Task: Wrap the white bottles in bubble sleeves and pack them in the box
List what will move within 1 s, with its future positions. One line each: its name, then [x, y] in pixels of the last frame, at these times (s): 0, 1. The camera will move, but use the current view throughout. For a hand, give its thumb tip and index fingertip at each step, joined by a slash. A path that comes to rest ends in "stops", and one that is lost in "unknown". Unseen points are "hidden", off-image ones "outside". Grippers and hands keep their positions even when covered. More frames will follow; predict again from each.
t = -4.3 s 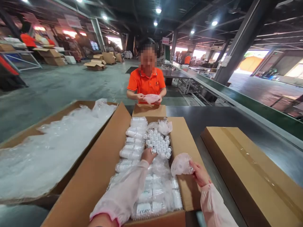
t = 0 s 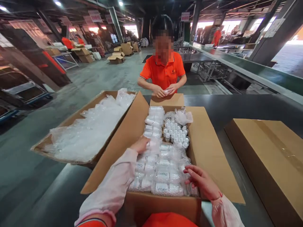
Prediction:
bubble sleeve: [186, 173] [200, 168]
right hand: [189, 169]/[185, 167] [215, 180]/[207, 169]

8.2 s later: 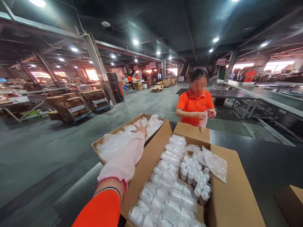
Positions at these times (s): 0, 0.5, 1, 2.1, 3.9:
bunch of bubble sleeves: [135, 131] [136, 128] [138, 125] outside hidden

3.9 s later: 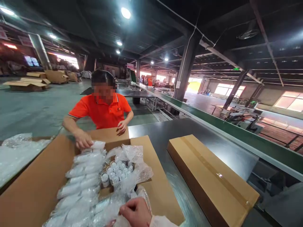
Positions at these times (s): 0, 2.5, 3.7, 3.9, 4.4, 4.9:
bubble sleeve: [122, 221] [117, 210] outside outside hidden hidden

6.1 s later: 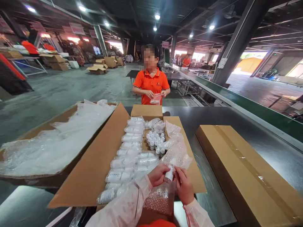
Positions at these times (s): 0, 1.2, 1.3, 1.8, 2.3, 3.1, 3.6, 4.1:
bubble sleeve: [176, 159] [159, 163] [159, 164] [155, 173] [157, 165] [145, 160] [132, 150] [134, 151]
white bottle: [169, 175] [164, 159] [164, 160] [156, 179] [158, 176] [146, 161] [132, 150] [134, 151]
right hand: [176, 174]/[172, 167] [154, 178]/[148, 175] [155, 177]/[150, 172] [162, 168]/[162, 172] [166, 173]/[161, 163] [149, 154]/[149, 154] [136, 146]/[138, 146] [142, 142]/[141, 139]

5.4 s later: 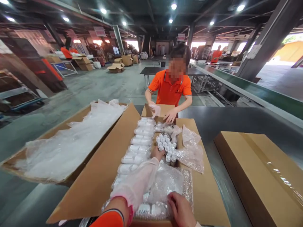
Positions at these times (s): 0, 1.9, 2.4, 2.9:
bubble sleeve: [167, 183] [154, 218] [162, 189] [160, 201]
white bottle: [161, 149] [158, 216] [158, 211] [161, 207]
left hand: [164, 150]/[163, 147] outside [144, 216]/[151, 191] [149, 207]/[152, 200]
right hand: [171, 199]/[168, 202] outside/[151, 192] [166, 203]/[168, 204] [163, 219]/[161, 200]

